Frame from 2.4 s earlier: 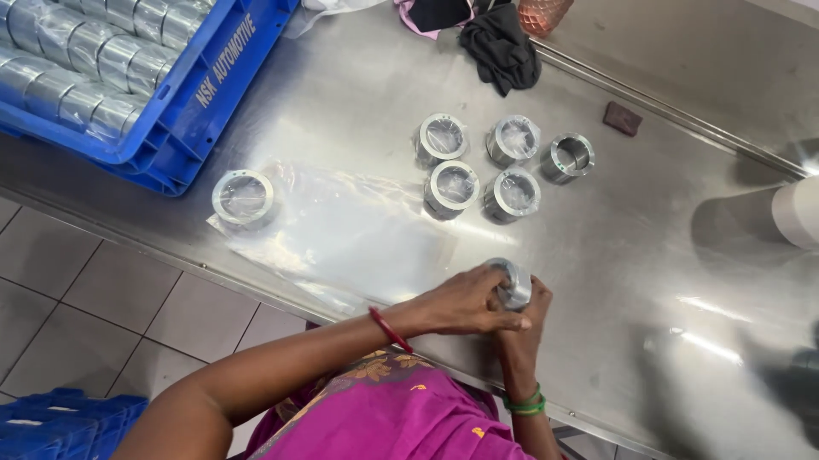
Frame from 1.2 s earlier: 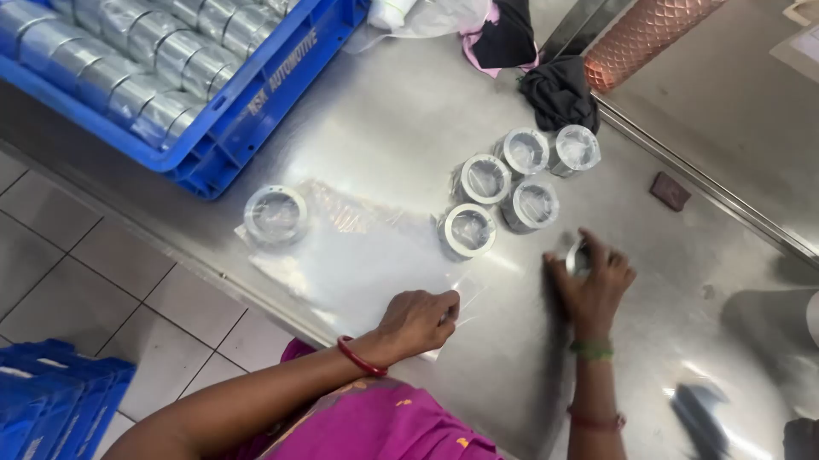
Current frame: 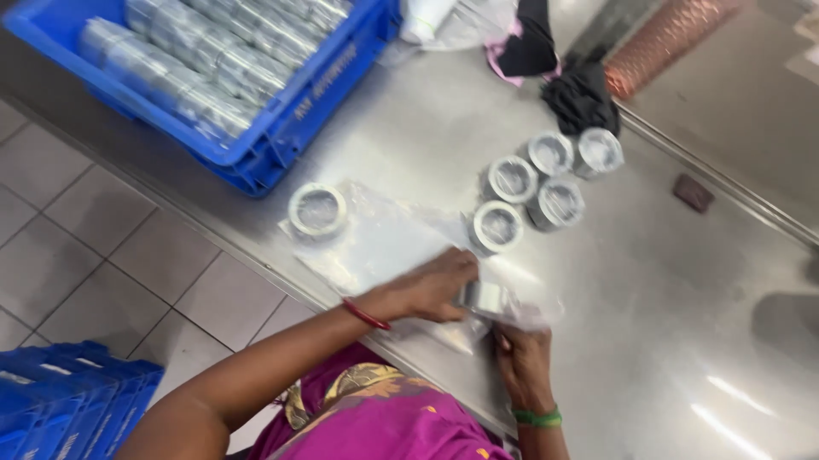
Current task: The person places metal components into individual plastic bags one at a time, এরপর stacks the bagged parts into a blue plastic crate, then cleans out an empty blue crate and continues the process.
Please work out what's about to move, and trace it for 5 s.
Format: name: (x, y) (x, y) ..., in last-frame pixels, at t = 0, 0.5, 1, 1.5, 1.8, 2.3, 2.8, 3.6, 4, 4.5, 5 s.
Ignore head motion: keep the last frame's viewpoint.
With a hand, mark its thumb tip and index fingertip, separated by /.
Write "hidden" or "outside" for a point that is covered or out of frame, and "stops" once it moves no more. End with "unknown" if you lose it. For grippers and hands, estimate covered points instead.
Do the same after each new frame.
bagged metal ring: (598, 151) (598, 151) (598, 151) (598, 151) (598, 151) (598, 151) (591, 175) (483, 69) (318, 24) outside outside
bagged metal ring: (549, 155) (549, 155) (549, 155) (549, 155) (549, 155) (549, 155) (549, 155) (549, 155) (549, 155) (550, 168) (351, 5)
bagged metal ring: (558, 203) (558, 203) (569, 210) (576, 263) (584, 276) (529, 220) outside outside stops
metal ring: (486, 299) (524, 306) (549, 304) (585, 296) (591, 296) (533, 248) outside outside outside stops
clear plastic bag: (509, 307) (525, 307) (544, 304) (575, 294) (581, 296) (530, 248) outside outside outside stops
left hand: (473, 316)/(485, 275) (530, 328)/(516, 282) (557, 249)/(565, 203) (570, 279)/(543, 252) (581, 324)/(580, 247) (534, 234)/(543, 199) outside (305, 30)/outside (301, 29)/outside outside (367, 26)/(380, 14)
right hand: (500, 321)/(510, 309) (509, 333)/(529, 308) (540, 306)/(562, 298) (589, 299)/(614, 277) (588, 304)/(604, 283) (615, 227)/(626, 211) (568, 202)/(585, 158) (464, 81)/(494, 45) (369, 69)/(401, 39) (531, 180)/(568, 163) (384, 91)/(425, 40)

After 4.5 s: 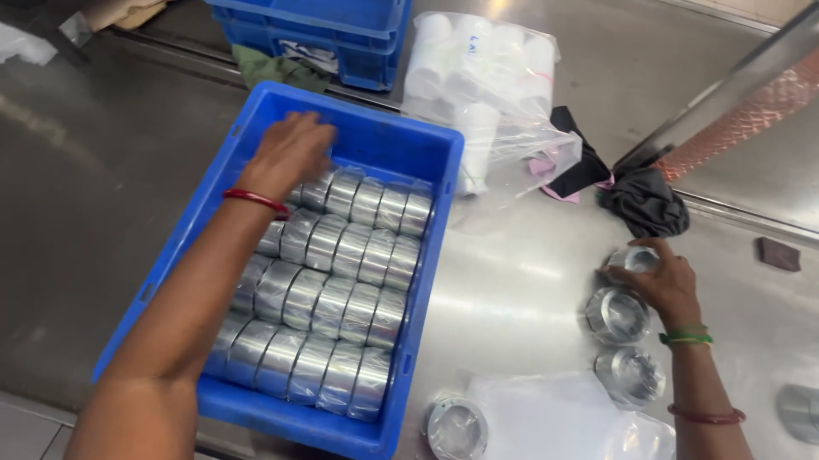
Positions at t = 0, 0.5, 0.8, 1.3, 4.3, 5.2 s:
blue crate of bagged metal rings: (294, 275) (294, 275) (294, 275) (294, 275) outside hidden
bagged metal ring: (356, 174) (305, 132) (305, 132) (305, 132) hidden hidden
bagged metal ring: (633, 264) (478, 222) (341, 122) (362, 148) hidden hidden
bagged metal ring: (617, 314) (617, 314) (599, 307) (614, 264) hidden hidden
left hand: (323, 159)/(327, 138) (460, 208)/(474, 196) (317, 116)/(325, 109) (344, 160)/(371, 132) (243, 449)/(250, 444) outside
right hand: (608, 272)/(635, 245) (494, 266)/(514, 202) (576, 326)/(597, 284) (595, 274)/(608, 242) (31, 147)/(74, 152) outside

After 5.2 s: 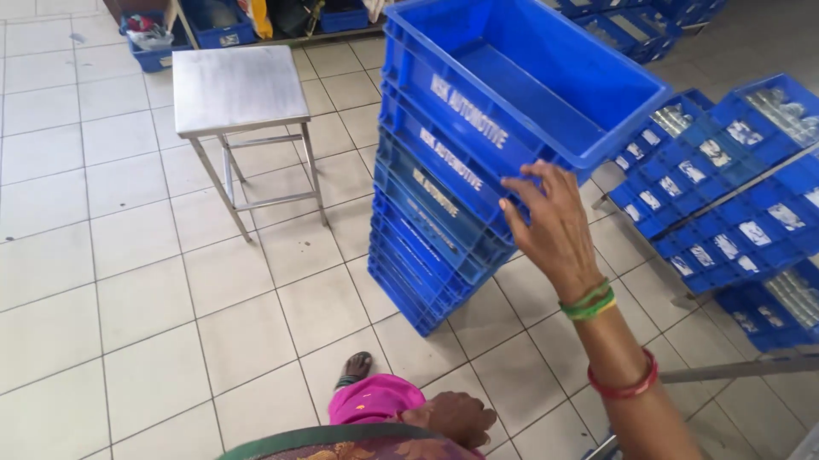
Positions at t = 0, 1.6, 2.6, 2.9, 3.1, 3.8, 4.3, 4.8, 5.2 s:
empty blue crate: (518, 83) (426, 247) outside outside outside outside outside outside outside
left hand: (480, 433)/(477, 426) (367, 245)/(388, 261) (396, 359)/(403, 370) (538, 458)/outside outside outside outside outside outside
right hand: (503, 205)/(506, 186) outside outside outside outside outside outside outside outside

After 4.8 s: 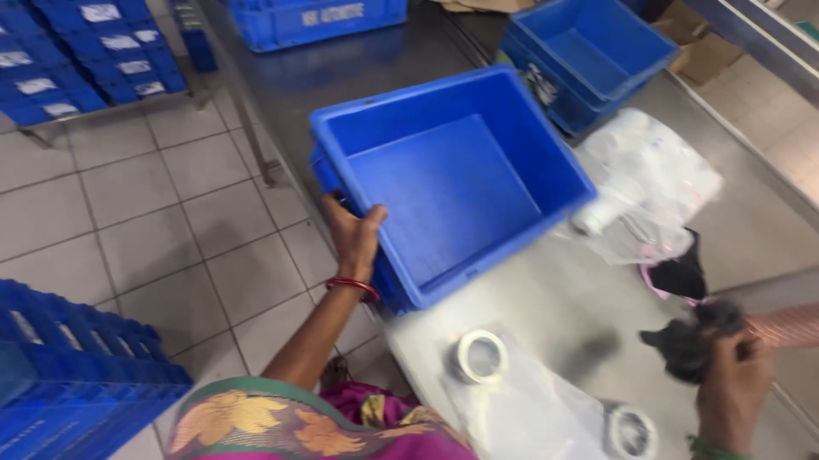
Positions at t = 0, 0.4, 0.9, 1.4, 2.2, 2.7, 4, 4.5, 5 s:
empty blue crate: (448, 185) (493, 201) (432, 184) (456, 164) (401, 137) (461, 246) stops
dark cleaning cloth: (692, 341) (456, 167) (550, 164) (452, 236) (685, 339) stops
left hand: (377, 209)/(340, 191) (376, 249)/(354, 187) (331, 235)/(311, 179) (340, 255)/(319, 213) (319, 191)/(297, 169) (418, 264)/(425, 245) outside outside outside
right hand: (707, 337)/(712, 352) (392, 188)/(407, 149) (513, 156)/(535, 131) (400, 245)/(410, 218) (735, 346)/(771, 333) outside outside outside outside

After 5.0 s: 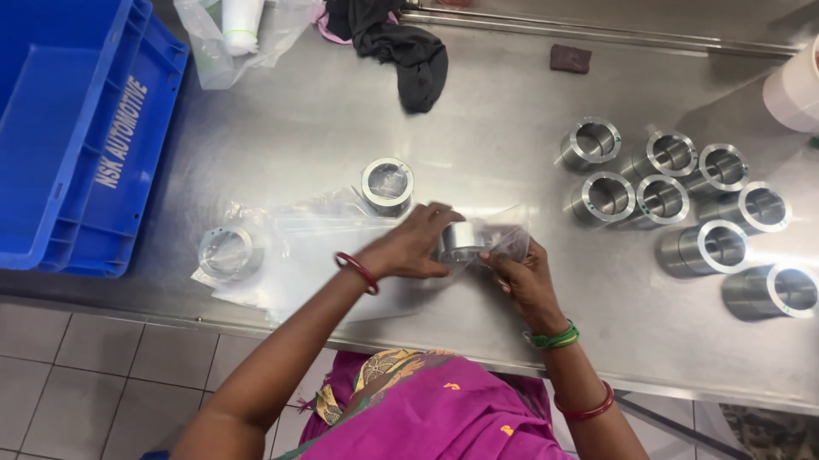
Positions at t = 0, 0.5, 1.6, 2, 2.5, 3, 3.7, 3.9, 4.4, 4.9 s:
metal ring: (461, 243) (498, 236) (433, 123) stops
clear plastic bag: (489, 239) (498, 236) (433, 123) stops
metal ring: hidden hidden (484, 214) (469, 236) (450, 243) (439, 229) (475, 239) (473, 198) (485, 150) (485, 150)
clear plastic bag: hidden hidden (444, 250) (440, 264) (435, 247) (465, 232) (475, 239) (473, 198) (485, 150) (485, 150)
metal ring: hidden hidden (572, 196) (572, 196) (572, 196) (572, 196) (572, 196) (572, 196) (540, 210) (487, 275)
left hand: (455, 270)/(463, 216) (506, 258)/(480, 233) (453, 247)/(452, 241) (451, 251)/(445, 252) (450, 237)/(438, 240) (438, 263)/(438, 211) (454, 296)/(436, 254) (417, 321)/(408, 286) (427, 285)/(419, 282) (447, 273)/(436, 270)
right hand: (483, 258)/(486, 235) (479, 260)/(507, 230) (468, 234)/(481, 187) (476, 246)/(482, 206) (472, 234)/(480, 226) (479, 253)/(485, 240) (483, 249)/(504, 225) (492, 194)/(494, 194) (531, 217)/(555, 192) (484, 301)/(512, 244)

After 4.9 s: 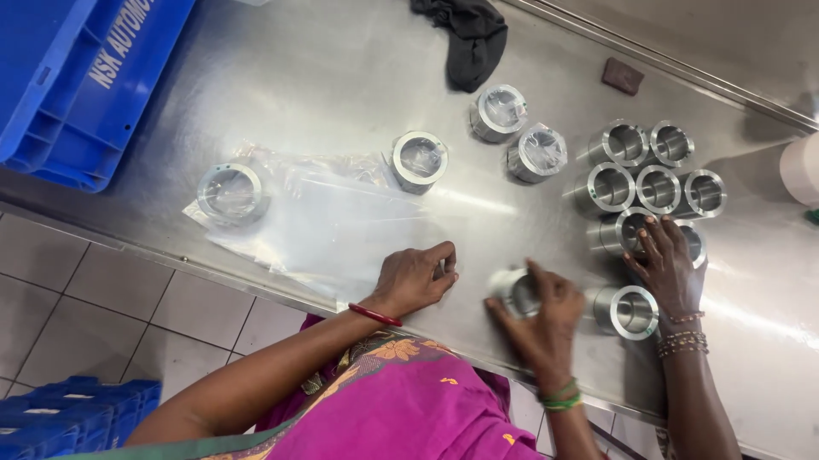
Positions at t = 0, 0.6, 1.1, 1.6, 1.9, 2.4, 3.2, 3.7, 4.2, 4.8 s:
metal ring: (516, 291) (468, 286) (467, 284) (490, 294) (473, 262) (521, 267) (517, 149) stops
clear plastic bag: (445, 266) (435, 286) (434, 268) (485, 290) (500, 270) (521, 268) (517, 149) stops
metal ring: (608, 188) (608, 188) (608, 188) (608, 188) (608, 188) (608, 188) (594, 181) (583, 200) (482, 271) (488, 295)
clear plastic bag: hidden hidden hidden hidden hidden hidden (440, 257) (443, 265) (449, 272) (490, 293)
left hand: (459, 273)/(447, 267) (441, 288)/(435, 291) (426, 269)/(421, 280) (486, 255)/(468, 261) (462, 281)/(467, 233) (525, 304)/(504, 267) (424, 287)/(421, 283) (449, 267)/(440, 267) (450, 264)/(446, 272) (504, 295)/(498, 279)
right hand: (487, 308)/(531, 259) (462, 305)/(480, 258) (451, 277)/(472, 248) (449, 292)/(475, 247) (487, 277)/(496, 263) (500, 290)/(526, 261) (564, 171)/(602, 167) (539, 206)/(586, 186) (472, 276)/(494, 242) (468, 288)/(479, 263)

